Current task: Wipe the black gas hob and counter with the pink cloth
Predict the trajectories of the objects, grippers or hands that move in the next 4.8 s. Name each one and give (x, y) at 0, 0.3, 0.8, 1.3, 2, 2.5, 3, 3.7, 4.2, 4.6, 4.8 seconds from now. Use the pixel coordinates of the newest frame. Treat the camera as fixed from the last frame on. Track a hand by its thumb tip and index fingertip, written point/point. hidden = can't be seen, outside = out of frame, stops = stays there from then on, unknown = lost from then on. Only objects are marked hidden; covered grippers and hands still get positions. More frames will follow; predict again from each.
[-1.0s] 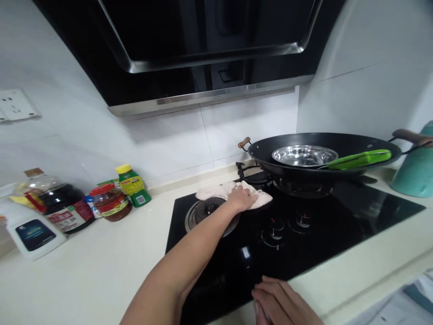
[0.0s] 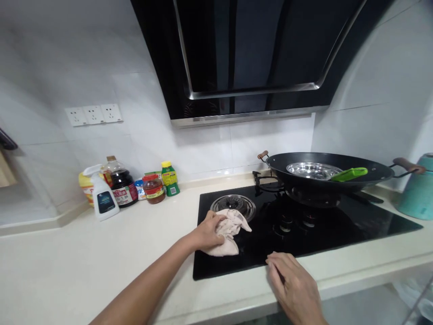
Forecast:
pink cloth: (227, 230) (229, 233) (211, 211) (239, 192) (250, 223) (246, 225) (281, 203) (273, 211) (257, 244) (237, 249) (215, 245)
left hand: (224, 240)/(227, 222) (232, 241)/(233, 223) (213, 206)/(215, 204) (249, 193)/(246, 191) (262, 230)/(247, 232) (251, 235)/(252, 223) (291, 205)/(287, 200) (277, 211)/(285, 214) (266, 251)/(280, 253) (230, 277)/(232, 253) (202, 281)/(205, 258)
right hand: (273, 265)/(267, 264) (272, 265)/(266, 263) (306, 255)/(305, 248) (306, 250)/(304, 249) (305, 248)/(304, 253) (304, 248)/(303, 254) (305, 245)/(304, 252) (309, 245)/(306, 251) (307, 247)/(306, 253) (242, 248)/(247, 231) (212, 249)/(225, 228)

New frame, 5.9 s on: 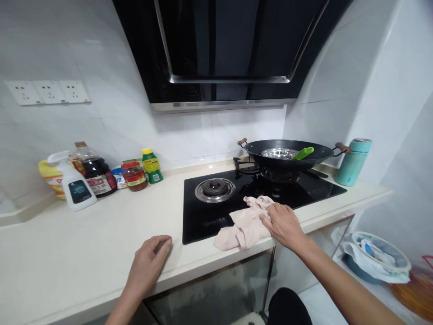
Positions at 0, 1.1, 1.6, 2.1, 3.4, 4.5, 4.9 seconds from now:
pink cloth: (249, 224) (300, 190) hidden hidden (296, 213) (192, 265) (180, 280)
left hand: (170, 240)/(171, 241) (173, 242)/(172, 244) (174, 238)/(172, 243) (176, 243)/(175, 244) (170, 240)/(172, 242) (172, 255)/(169, 238) (200, 293)/(191, 254)
right hand: (263, 215)/(267, 214) (304, 188)/(307, 187) unknown

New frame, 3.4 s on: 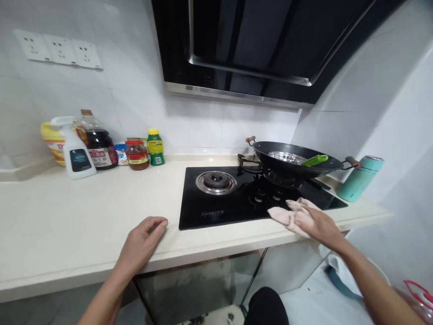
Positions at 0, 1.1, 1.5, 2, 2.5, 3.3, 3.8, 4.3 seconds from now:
pink cloth: (294, 218) (184, 250) (172, 263) (215, 250) (168, 265) outside outside outside
left hand: (167, 222)/(167, 225) (167, 237)/(166, 221) (190, 278)/(186, 240) (235, 256)/(234, 235) (179, 279)/(182, 248) outside/(16, 270) outside (34, 263)/(19, 245)
right hand: (297, 220)/(295, 206) (174, 261)/(171, 245) (190, 262)/(182, 237) (243, 219)/(241, 214) (245, 222)/(244, 214) (245, 224)/(244, 215) stops

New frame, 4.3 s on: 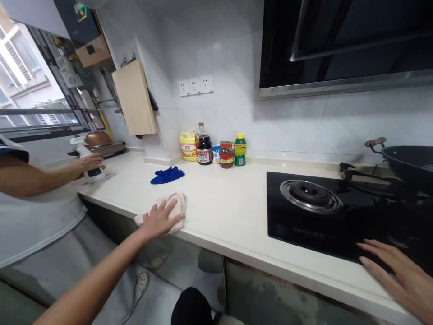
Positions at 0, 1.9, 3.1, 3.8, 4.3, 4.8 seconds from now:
pink cloth: (168, 212) (252, 172) (270, 176) (308, 183) (347, 189) (341, 209)
left hand: (182, 213)/(176, 199) (264, 168)/(260, 166) (282, 173)/(277, 169) unknown
right hand: (365, 264)/(357, 247) (381, 275)/(367, 248) (381, 266)/(366, 242) (385, 263)/(364, 239) (387, 257)/(375, 238) (384, 262)/(374, 246)

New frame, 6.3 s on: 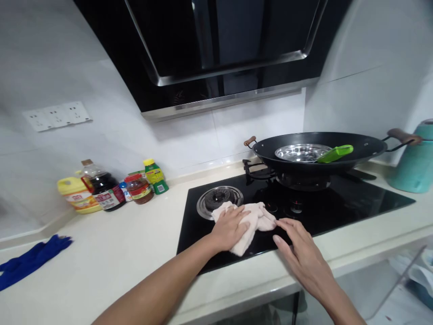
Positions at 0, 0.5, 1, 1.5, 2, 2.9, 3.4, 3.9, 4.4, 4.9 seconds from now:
pink cloth: (245, 224) (257, 195) (278, 196) (243, 227) (224, 264) (254, 248) (333, 235) (342, 229) (168, 314) (273, 277)
left hand: (248, 224)/(250, 213) (263, 193)/(262, 189) (281, 197)/(283, 197) (249, 230)/(254, 222) (201, 289)/(205, 251) (147, 282)/(151, 264) (149, 280)/(152, 262) (148, 283)/(151, 265) stops
right hand: (277, 240)/(274, 225) (278, 237)/(274, 225) (279, 234)/(275, 229) (279, 237)/(277, 231) (228, 255)/(235, 230) (260, 246)/(258, 237) (341, 231)/(342, 226) (341, 225)/(349, 220) outside/(175, 297) (292, 296)/(273, 265)

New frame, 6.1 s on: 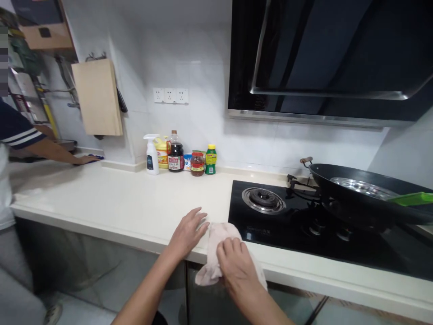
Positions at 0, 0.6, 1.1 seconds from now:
pink cloth: (227, 255) (225, 257) (251, 263)
left hand: (206, 226)/(207, 218) (249, 287)/(242, 251) (271, 295)/(275, 266)
right hand: (222, 259)/(222, 251) (261, 259)/(252, 239) (282, 249)/(277, 236)

